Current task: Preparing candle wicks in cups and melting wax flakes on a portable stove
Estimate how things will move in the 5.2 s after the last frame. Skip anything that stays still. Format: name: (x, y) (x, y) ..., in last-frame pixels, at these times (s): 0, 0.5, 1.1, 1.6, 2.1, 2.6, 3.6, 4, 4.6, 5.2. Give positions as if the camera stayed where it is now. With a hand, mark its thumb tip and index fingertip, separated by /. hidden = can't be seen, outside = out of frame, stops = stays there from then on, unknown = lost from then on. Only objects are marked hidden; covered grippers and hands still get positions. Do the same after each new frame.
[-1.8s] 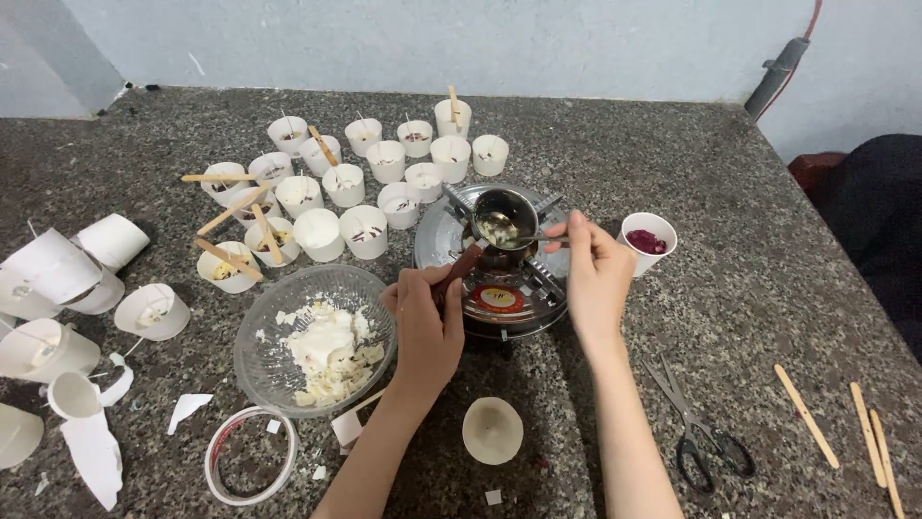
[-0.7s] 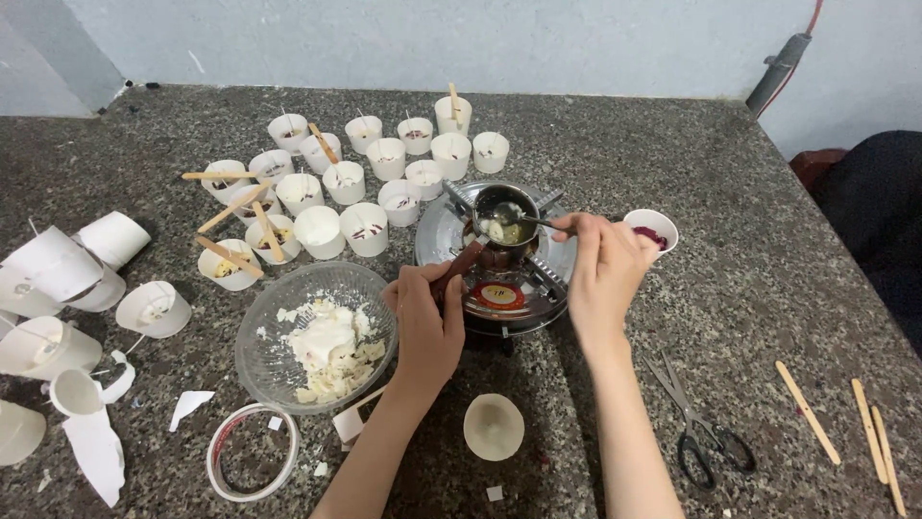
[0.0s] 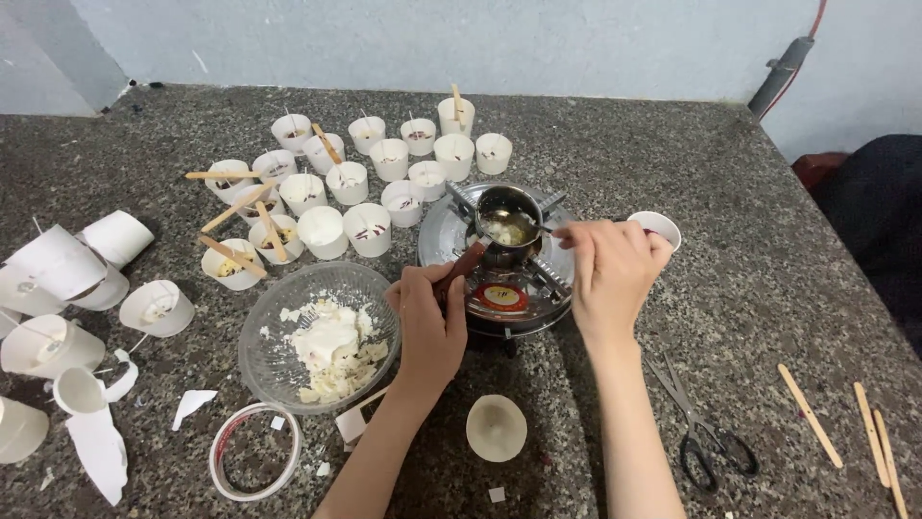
right hand: (575, 224)/(563, 242) (556, 218)/(542, 227) (556, 221)/(541, 220) (557, 224)/(538, 222) (565, 234)/(543, 248) (588, 217)/(560, 225) (585, 232)/(566, 262) (583, 234)/(565, 255) (591, 214)/(568, 237) (588, 210)/(565, 218)

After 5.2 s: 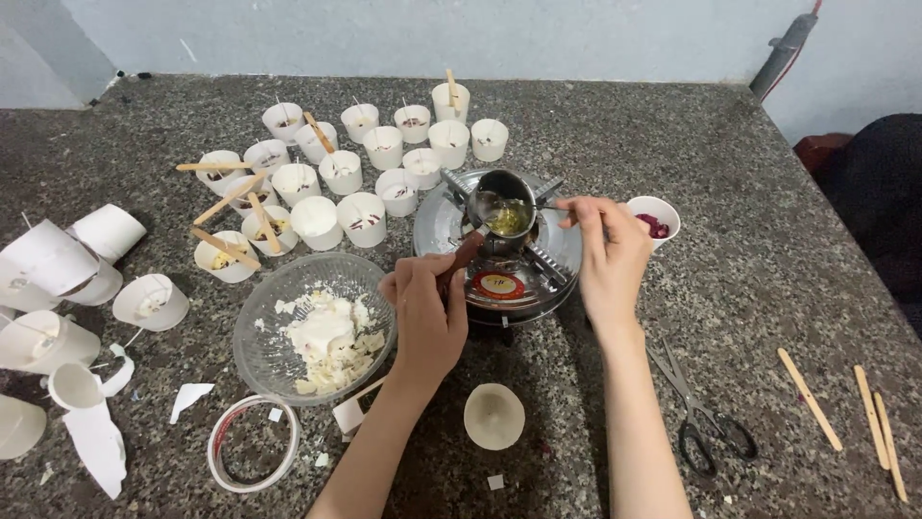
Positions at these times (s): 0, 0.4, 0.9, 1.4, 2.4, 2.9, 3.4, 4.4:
metal spoon: (536, 208) (537, 222) (529, 215) (535, 206) (533, 216) (529, 223) (526, 224) (527, 214)
right hand: (583, 194)/(559, 202) (591, 196)/(566, 214) (568, 203)/(555, 209) (588, 192)/(565, 201) (569, 212)/(554, 225) (547, 220)/(541, 231) (549, 225)/(543, 233) (555, 220)/(544, 223)

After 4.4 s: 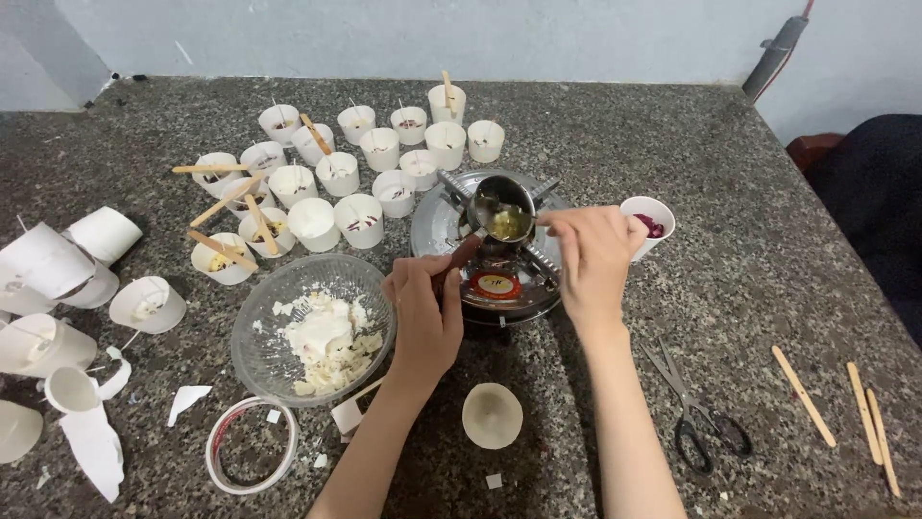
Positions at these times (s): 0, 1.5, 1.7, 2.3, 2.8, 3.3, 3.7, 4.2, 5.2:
right hand: (554, 220)/(542, 224) (589, 194)/(562, 205) (590, 194)/(561, 201) (588, 201)/(563, 216) (573, 197)/(546, 213) (603, 193)/(574, 203) (579, 210)/(557, 217) (586, 199)/(556, 215) (594, 198)/(560, 220)

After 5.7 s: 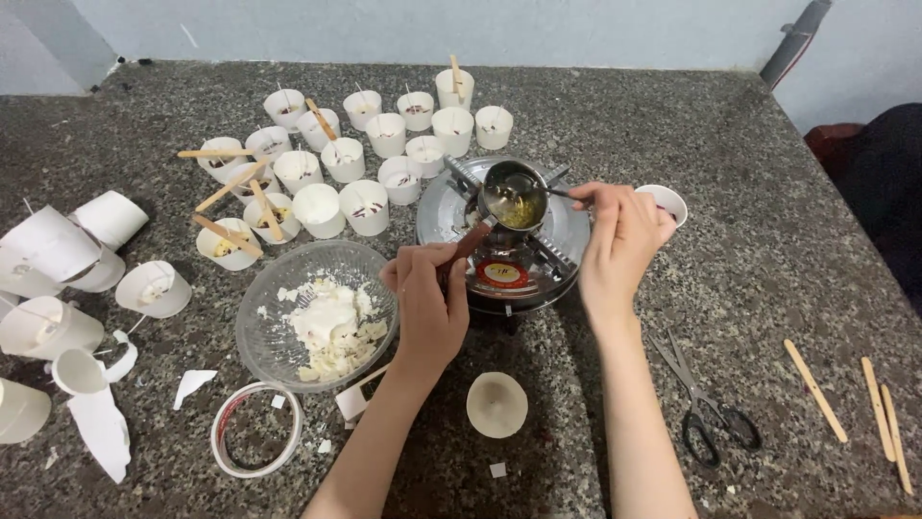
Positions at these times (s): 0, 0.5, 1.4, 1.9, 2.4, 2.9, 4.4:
metal spoon: (549, 190) (541, 213) (537, 210) (548, 186) (544, 214) (550, 191) (545, 214)
right hand: (610, 190)/(572, 197) (600, 184)/(564, 206) (589, 185)/(559, 203) (604, 188)/(574, 195) stops

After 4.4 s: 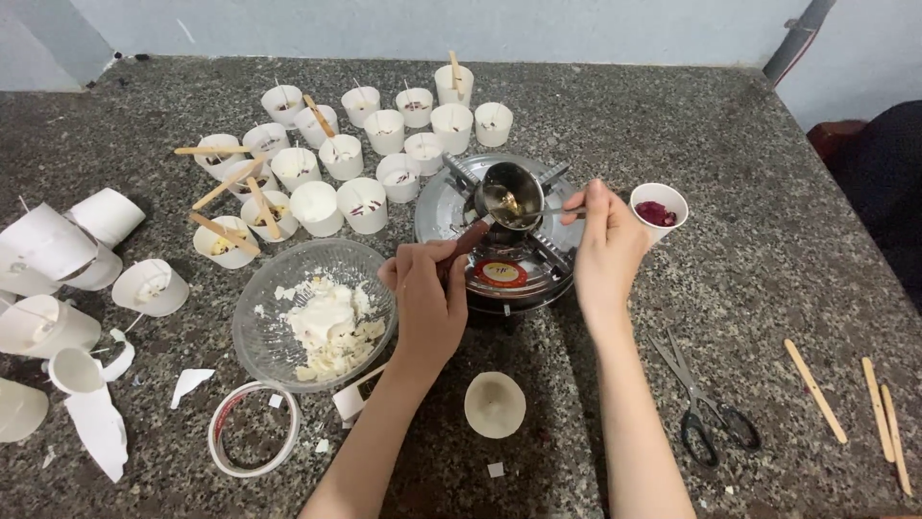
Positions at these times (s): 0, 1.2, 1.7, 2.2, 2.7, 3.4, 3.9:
metal spoon: (545, 212) (541, 192) (538, 191) (548, 178) (539, 196) (526, 197) (534, 268)
right hand: (598, 182)/(565, 208) (585, 183)/(561, 194) (580, 191)/(563, 200) (570, 122)/(569, 163) (581, 166)/(555, 196) (566, 168)/(561, 198) (533, 286)/(518, 317)

